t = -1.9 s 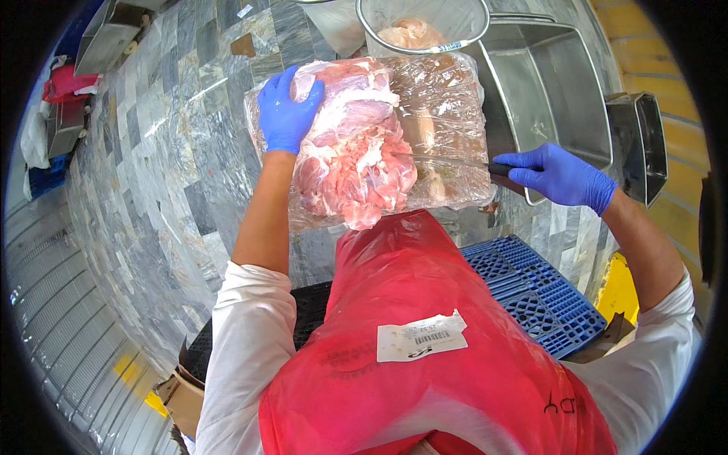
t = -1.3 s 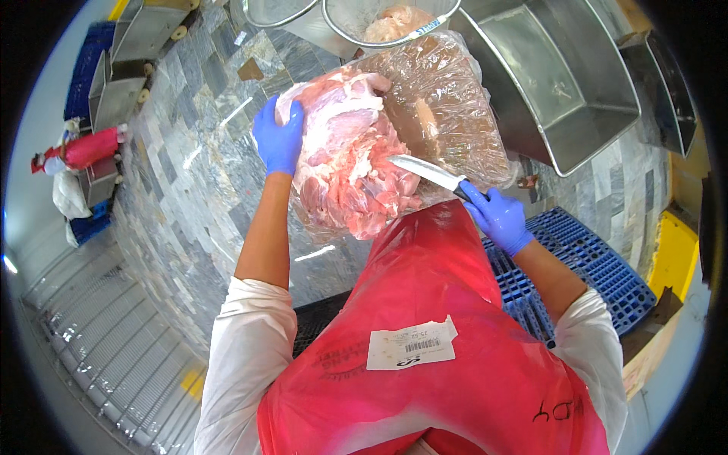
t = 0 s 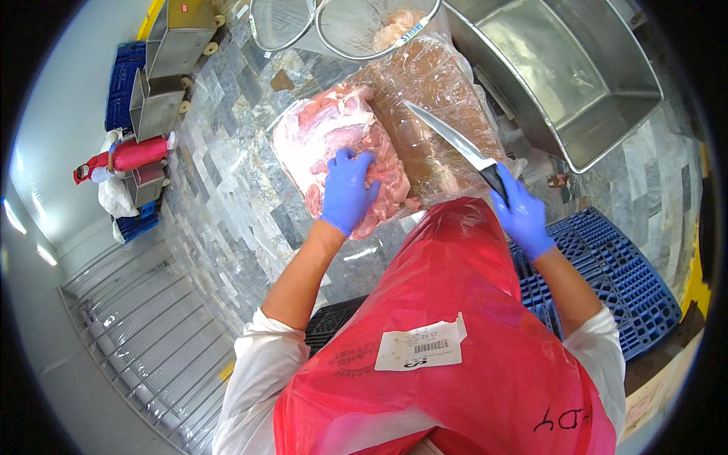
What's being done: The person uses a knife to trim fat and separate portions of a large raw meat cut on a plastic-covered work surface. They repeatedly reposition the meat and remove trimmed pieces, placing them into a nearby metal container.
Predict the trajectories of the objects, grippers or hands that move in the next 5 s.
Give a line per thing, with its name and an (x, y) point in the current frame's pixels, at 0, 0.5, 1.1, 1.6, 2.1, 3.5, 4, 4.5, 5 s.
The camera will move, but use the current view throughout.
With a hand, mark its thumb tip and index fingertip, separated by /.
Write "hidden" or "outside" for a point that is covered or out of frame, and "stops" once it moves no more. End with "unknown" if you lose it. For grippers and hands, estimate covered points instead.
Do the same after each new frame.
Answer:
black-handled knife: (469, 151) (437, 129) (437, 129) (437, 129) (437, 129) (437, 129) (437, 129) (437, 132) (478, 178)
left hand: (374, 183)/(373, 157) (372, 191)/(367, 174) (377, 194)/(373, 178) (383, 191)/(378, 175) (380, 193)/(375, 173) (378, 192)/(370, 178) (372, 187)/(365, 177) (366, 192)/(356, 180) (321, 178)/(295, 165)
right hand: (493, 193)/(501, 164) (389, 166)/(390, 153) (380, 168)/(382, 163) (383, 171)/(378, 167) (378, 166)/(374, 162) (379, 156)/(378, 157) (395, 146)/(394, 143) (466, 159)/(468, 144) (516, 208)/(511, 189)

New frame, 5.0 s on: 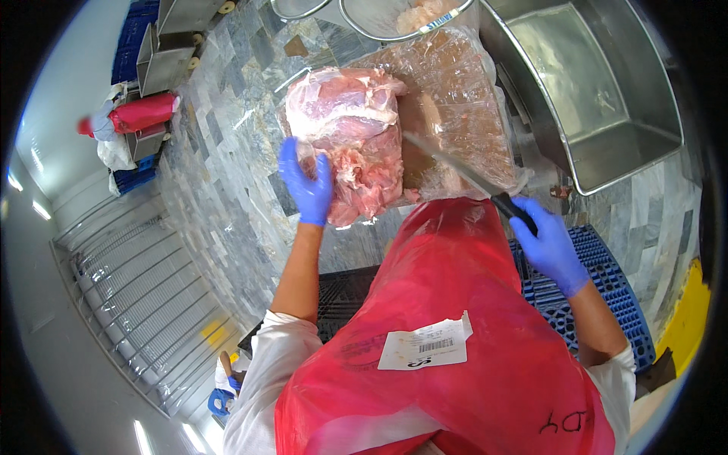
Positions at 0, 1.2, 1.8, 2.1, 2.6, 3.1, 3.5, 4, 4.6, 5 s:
black-handled knife: (482, 184) (440, 201) (460, 177) (451, 167) (437, 194) (434, 200) (433, 207) (436, 197) (434, 183) (436, 190)
left hand: (322, 156)/(297, 140) (317, 151)/(309, 147) (313, 150)/(304, 144) (315, 150)/(307, 144) (314, 156)/(309, 154) (312, 151)/(300, 156) (316, 145)/(305, 150) (314, 142)/(308, 141) (312, 151)/(311, 155) (313, 146)/(310, 148)
right hand: (515, 223)/(513, 202) (467, 241)/(461, 215) (501, 197)/(487, 178) (494, 176)/(477, 163) (462, 230)/(460, 204) (455, 247)/(452, 243) (454, 243)/(458, 225) (454, 235)/(459, 226) (458, 206)/(462, 195) (450, 224)/(460, 212)

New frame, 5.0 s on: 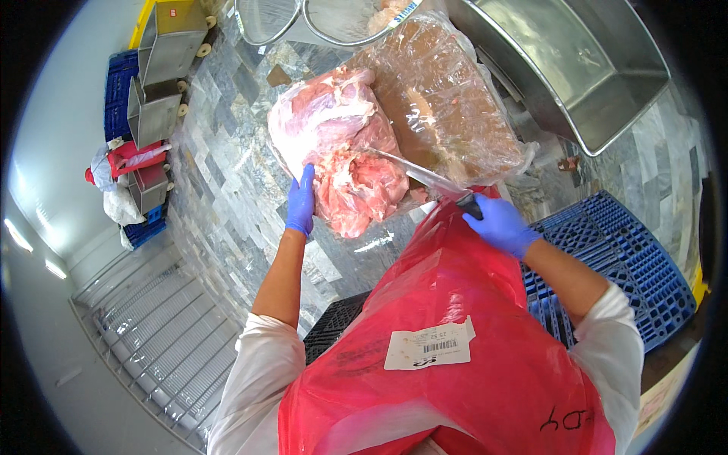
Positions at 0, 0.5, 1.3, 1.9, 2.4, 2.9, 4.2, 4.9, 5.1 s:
black-handled knife: (441, 185) (447, 180) (436, 191) (437, 182) (472, 193) (451, 181) (421, 198) (400, 182) (411, 190)
left hand: (308, 167)/(306, 171) (313, 165)/(309, 165) (305, 164)/(303, 166) (375, 152)/(353, 152) (369, 157)/(359, 159) (349, 166)/(342, 162) (289, 168)/(286, 164) (290, 162)/(296, 162) (289, 164)/(289, 161)
right hand: (464, 218)/(471, 203) (457, 194)/(495, 214) (449, 215)/(467, 205) (450, 198)/(465, 188) (499, 221)/(512, 210) (480, 204)/(490, 187) (437, 223)/(447, 215) (406, 210)/(415, 203) (415, 221)/(425, 212)

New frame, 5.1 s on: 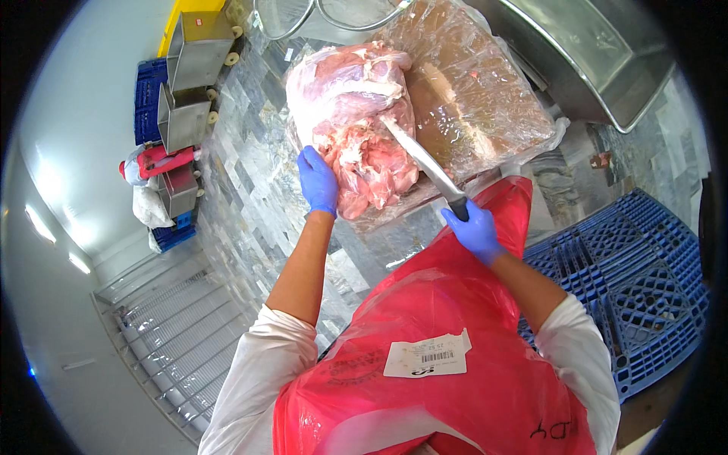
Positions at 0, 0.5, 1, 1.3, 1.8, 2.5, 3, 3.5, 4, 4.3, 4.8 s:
black-handled knife: (439, 179) (504, 154) (462, 83) stops
left hand: (308, 148)/(310, 148) (310, 145)/(313, 146) (314, 149)/(310, 149) (316, 149)/(309, 152) (314, 149)/(309, 152) (315, 150)/(309, 152) (314, 151)/(310, 153) (397, 161)/(336, 144) (379, 168)/(341, 150) stops
right hand: (443, 212)/(454, 204) (499, 198)/(515, 191) (406, 145)/(411, 132) (408, 141)/(414, 136) (400, 156)/(401, 152) (406, 147)/(407, 145) (415, 154)/(417, 155) (409, 160)/(416, 163) (425, 167)/(420, 162) (433, 165)/(430, 162) (431, 148)/(425, 145)

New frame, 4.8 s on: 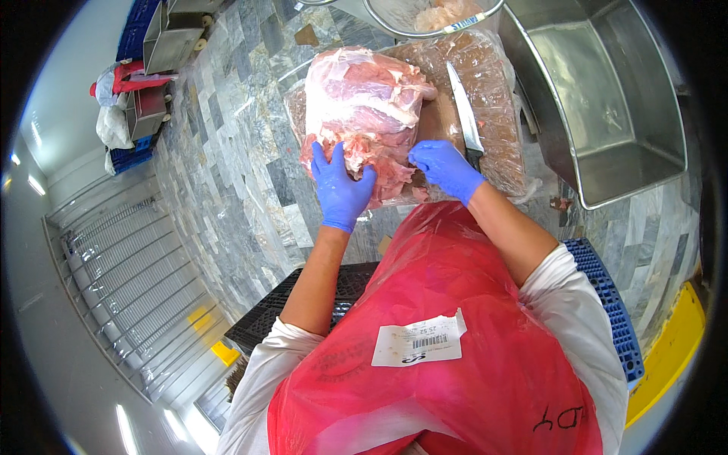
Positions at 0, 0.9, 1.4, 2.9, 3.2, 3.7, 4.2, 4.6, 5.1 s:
black-handled knife: (470, 133) (470, 133) (470, 133) (446, 209) (438, 199) (446, 206) (456, 218) (470, 200) (446, 193)
left hand: (369, 169)/(338, 145) (369, 166)/(336, 141) (374, 156)/(342, 140) (346, 132)/(320, 112) (346, 135)/(322, 117) (336, 133)/(326, 122) (331, 129)/(324, 120) (336, 134)/(327, 125) (338, 136)/(327, 129)
right hand: (417, 166)/(413, 161) (447, 138)/(455, 139) (426, 159)/(429, 156) (489, 245)/(487, 220) (474, 243)/(471, 217) (459, 250)/(460, 226) (471, 255)/(471, 231) (506, 233)/(498, 213) (466, 232)/(462, 205)

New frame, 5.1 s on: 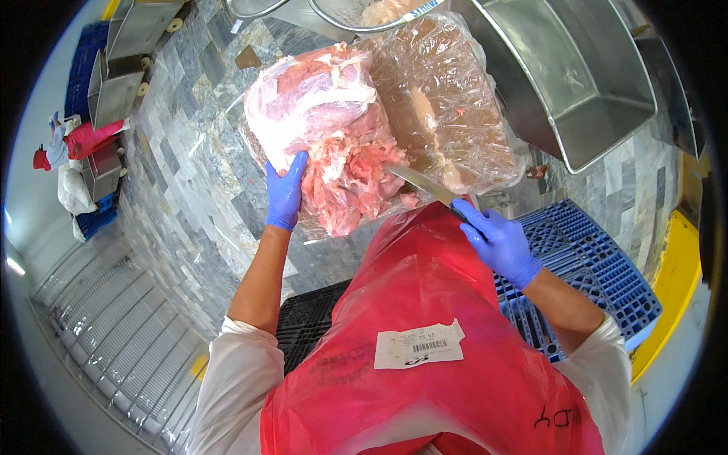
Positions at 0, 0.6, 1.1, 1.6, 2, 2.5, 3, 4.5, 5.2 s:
black-handled knife: (439, 193) (422, 189) (439, 199) (409, 173) (463, 128) stops
left hand: (303, 155)/(289, 149) (293, 144)/(281, 140) (298, 146)/(290, 140) (296, 151)/(289, 143) (301, 147)/(292, 143) (300, 150)/(291, 144) (299, 152)/(290, 147) stops
right hand: (467, 230)/(457, 202) (435, 222)/(433, 202) (467, 242)/(462, 216) (413, 212)/(419, 183) (476, 172)/(487, 145) (372, 132)/(379, 128) (387, 139)/(390, 143) (375, 146)/(374, 142) (372, 129)/(376, 128)

